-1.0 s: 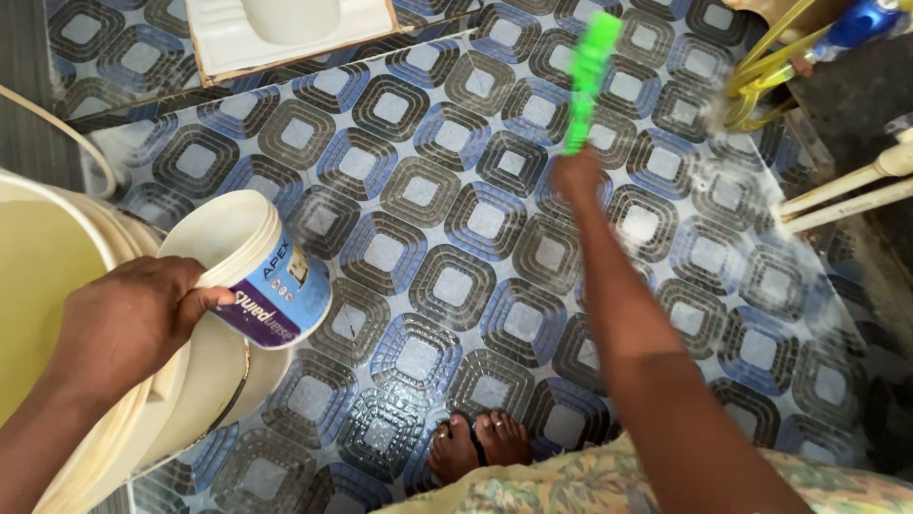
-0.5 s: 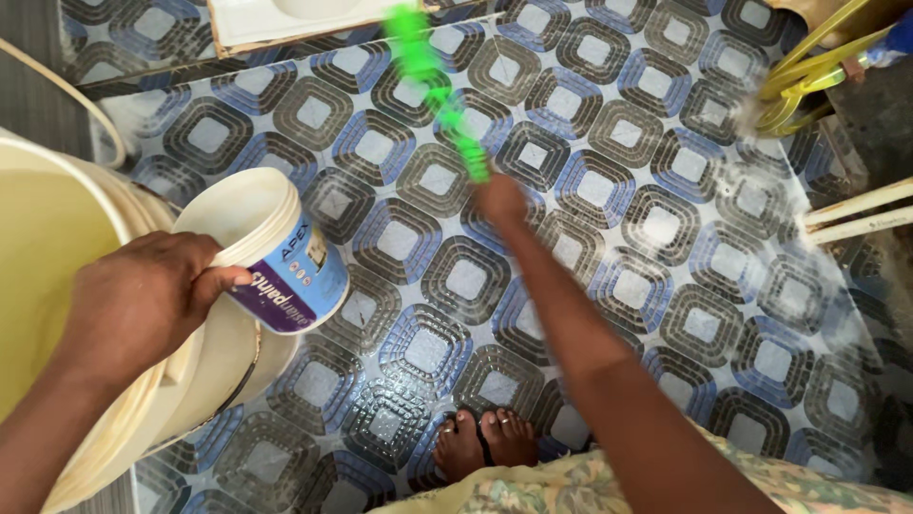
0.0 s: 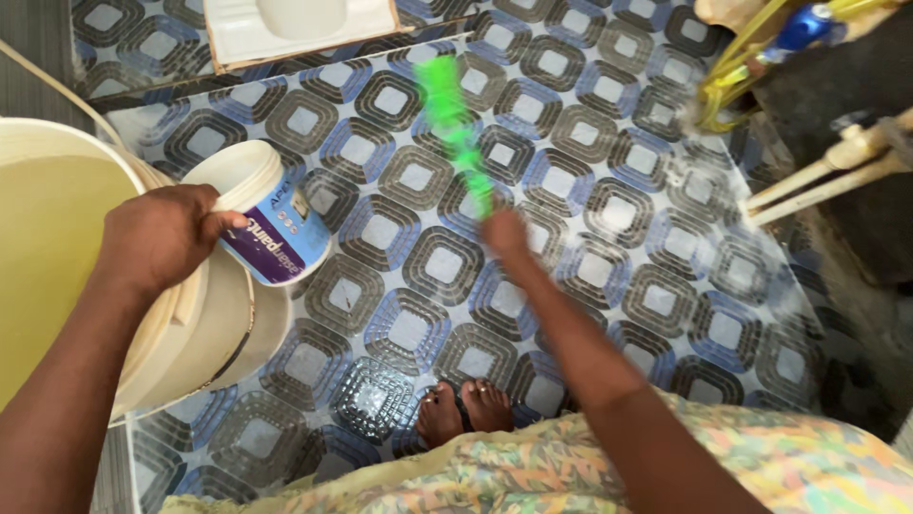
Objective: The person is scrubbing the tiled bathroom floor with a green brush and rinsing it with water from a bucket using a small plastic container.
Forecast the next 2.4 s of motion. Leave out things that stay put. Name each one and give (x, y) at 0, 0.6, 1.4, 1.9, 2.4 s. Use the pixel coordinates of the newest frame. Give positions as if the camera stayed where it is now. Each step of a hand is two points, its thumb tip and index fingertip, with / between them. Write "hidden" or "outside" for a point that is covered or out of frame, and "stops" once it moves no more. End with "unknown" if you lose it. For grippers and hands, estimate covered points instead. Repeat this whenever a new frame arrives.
green scrub brush: (456, 131) (673, 162) (640, 148) (359, 245) (659, 160)
right hand: (483, 224)/(491, 227) (641, 234)/(654, 230) (620, 227)/(635, 225) (430, 305)/(436, 282) (612, 233)/(636, 225)

